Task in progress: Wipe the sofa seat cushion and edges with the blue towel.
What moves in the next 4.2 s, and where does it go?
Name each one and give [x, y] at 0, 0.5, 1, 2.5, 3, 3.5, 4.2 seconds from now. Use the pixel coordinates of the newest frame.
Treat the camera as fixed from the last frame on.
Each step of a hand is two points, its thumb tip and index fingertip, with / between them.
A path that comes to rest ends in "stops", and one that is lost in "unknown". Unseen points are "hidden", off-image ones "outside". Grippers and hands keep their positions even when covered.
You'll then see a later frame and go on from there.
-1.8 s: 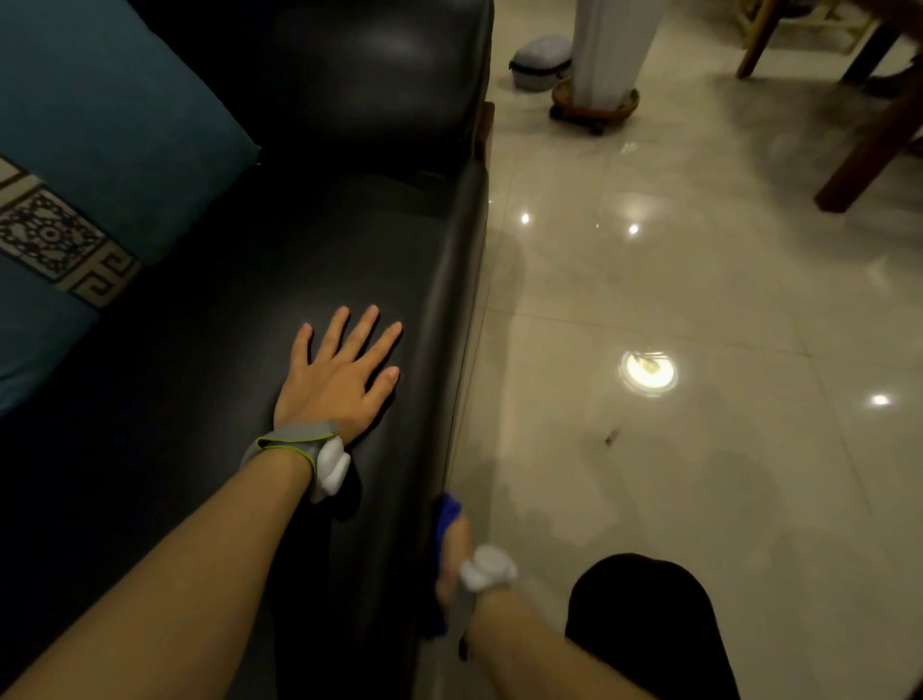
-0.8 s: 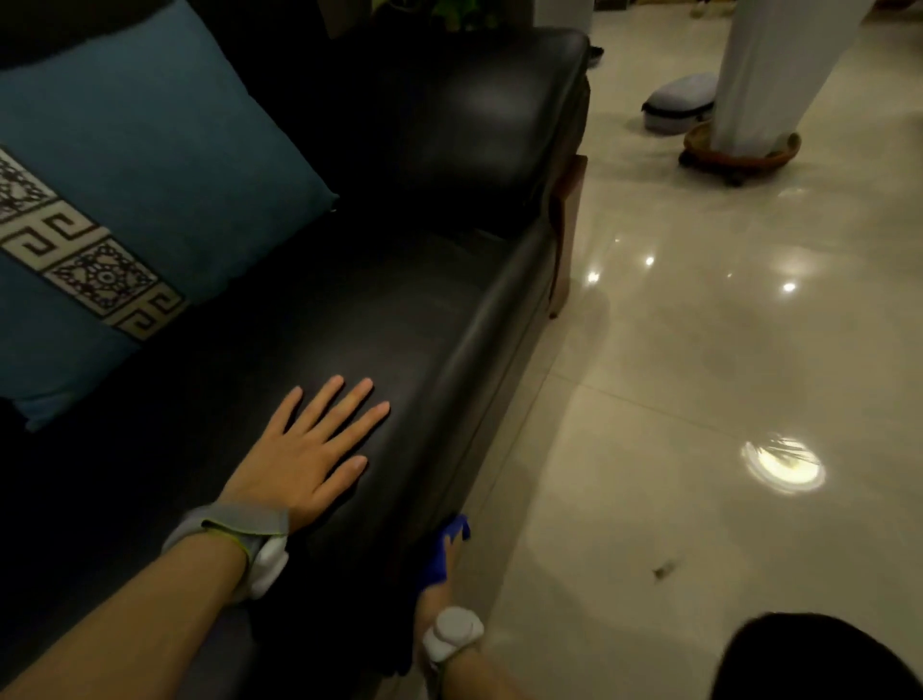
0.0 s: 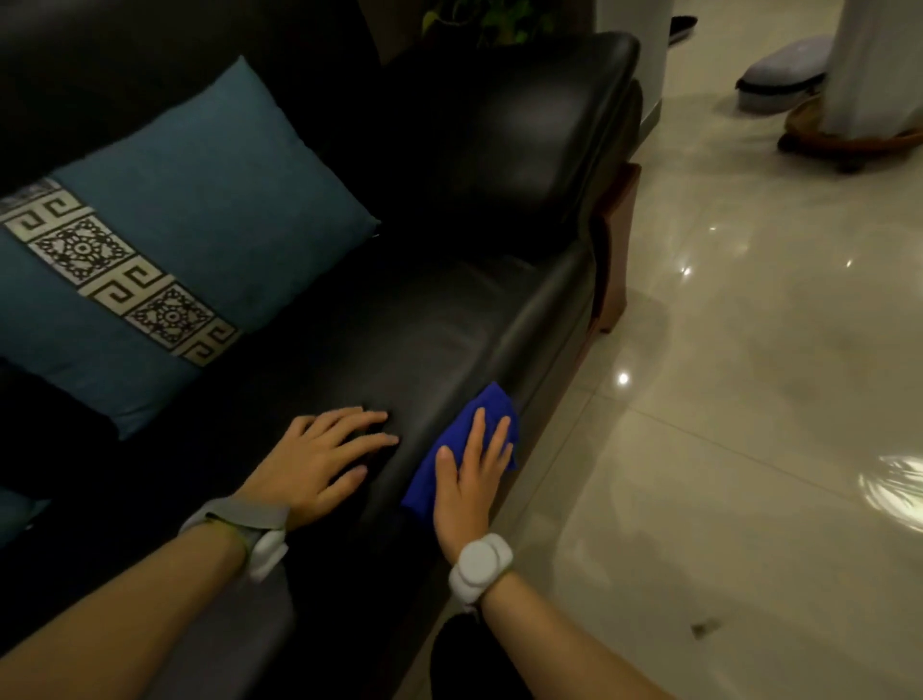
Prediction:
blue towel: [461, 447] [465, 471] [486, 429] hidden hidden [513, 375] [547, 297]
left hand: [369, 466]/[397, 434] [458, 372]/[462, 335] [452, 373]/[458, 336] [456, 373]/[457, 335] [457, 373]/[458, 335] [451, 370]/[456, 332] [450, 367]/[458, 331]
right hand: [443, 448]/[485, 415] [450, 472]/[490, 436] [473, 429]/[505, 399] unknown

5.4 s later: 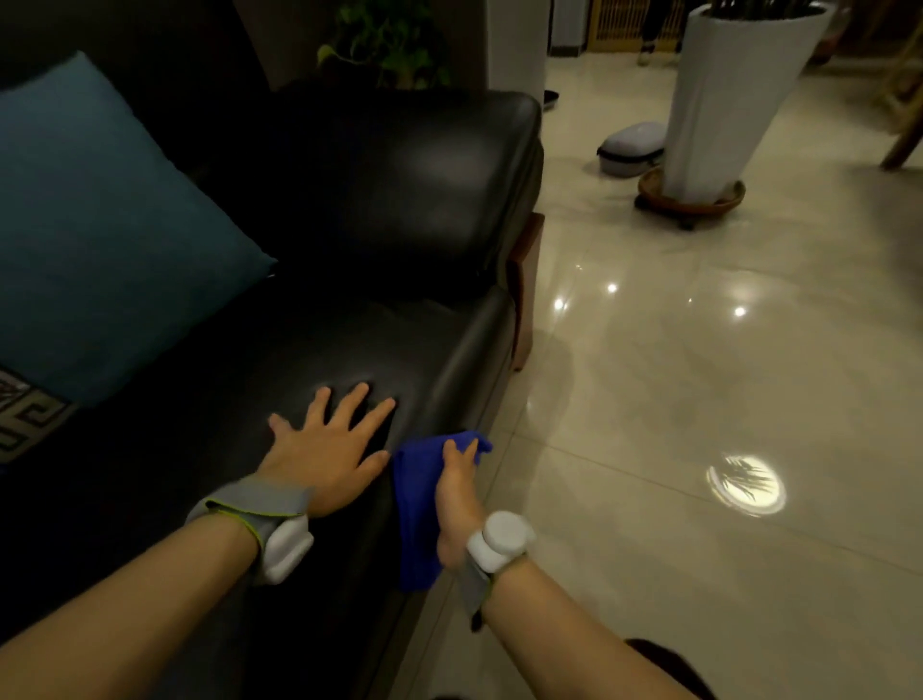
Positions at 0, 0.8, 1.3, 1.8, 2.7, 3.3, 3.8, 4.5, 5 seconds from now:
blue towel: [428, 498] hidden hidden [471, 407] [491, 356] [483, 403] [484, 431] [480, 455] [473, 481]
left hand: [386, 442]/[392, 396] [448, 351]/[453, 310] stops

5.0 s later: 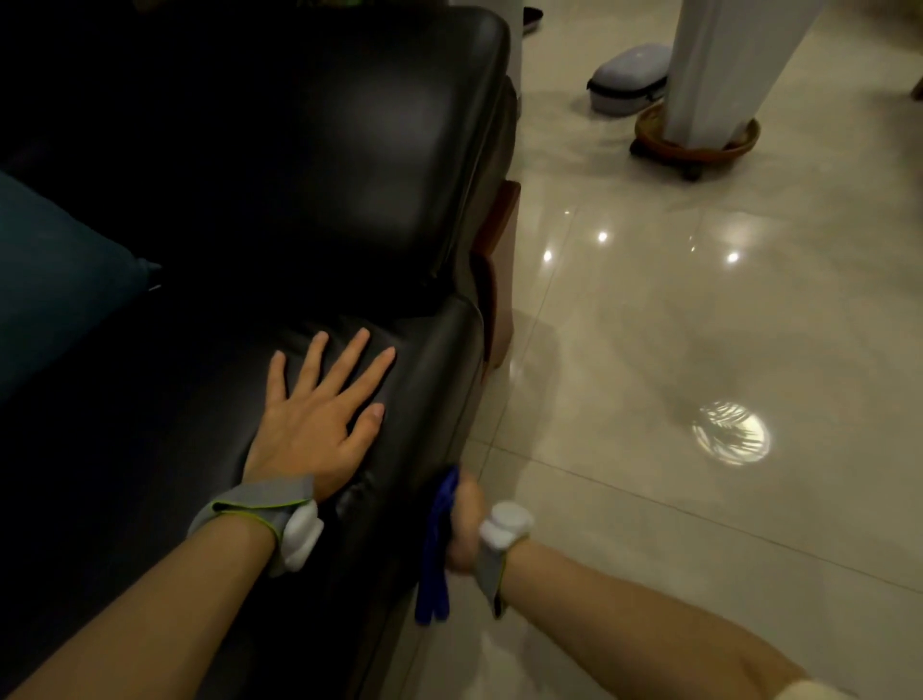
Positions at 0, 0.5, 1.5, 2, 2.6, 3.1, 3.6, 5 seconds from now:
blue towel: [436, 543] [446, 495] [413, 477] [389, 464] outside hidden hidden hidden
left hand: [376, 406]/[386, 348] [379, 409]/[389, 352] outside outside outside unknown
right hand: [450, 455]/[409, 476] [466, 437]/[464, 427] unknown

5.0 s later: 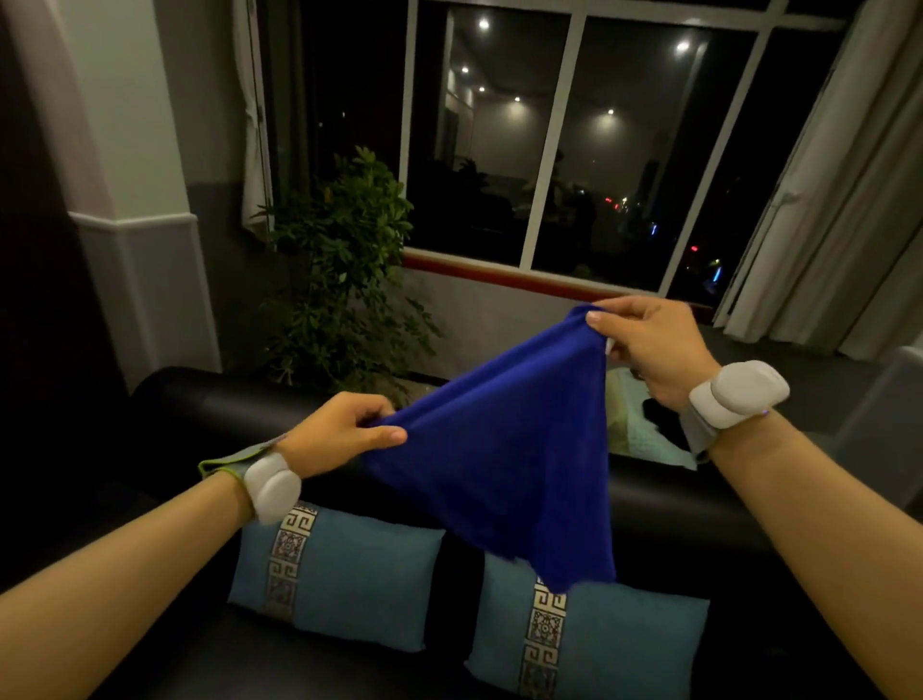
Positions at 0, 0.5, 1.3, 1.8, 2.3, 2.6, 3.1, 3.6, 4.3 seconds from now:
blue towel: [519, 447] [497, 506] [582, 523] [527, 599] [496, 617] [479, 606] [419, 586] [421, 629] [435, 632]
left hand: [405, 434]/[393, 438] [417, 431]/[434, 435] [516, 571]/[518, 569] [518, 516]/[535, 516] [497, 532]/[505, 545] [481, 515]/[492, 527] [399, 514]/[405, 519] [397, 602]/[402, 602] [408, 619]/[409, 621]
right hand: [590, 316]/[588, 307] [595, 394]/[596, 401] [616, 378]/[613, 377] [539, 511]/[542, 516] [496, 560]/[482, 551] [496, 572]/[492, 554] [480, 547]/[477, 540] [463, 634]/[462, 629] [461, 648]/[462, 643]

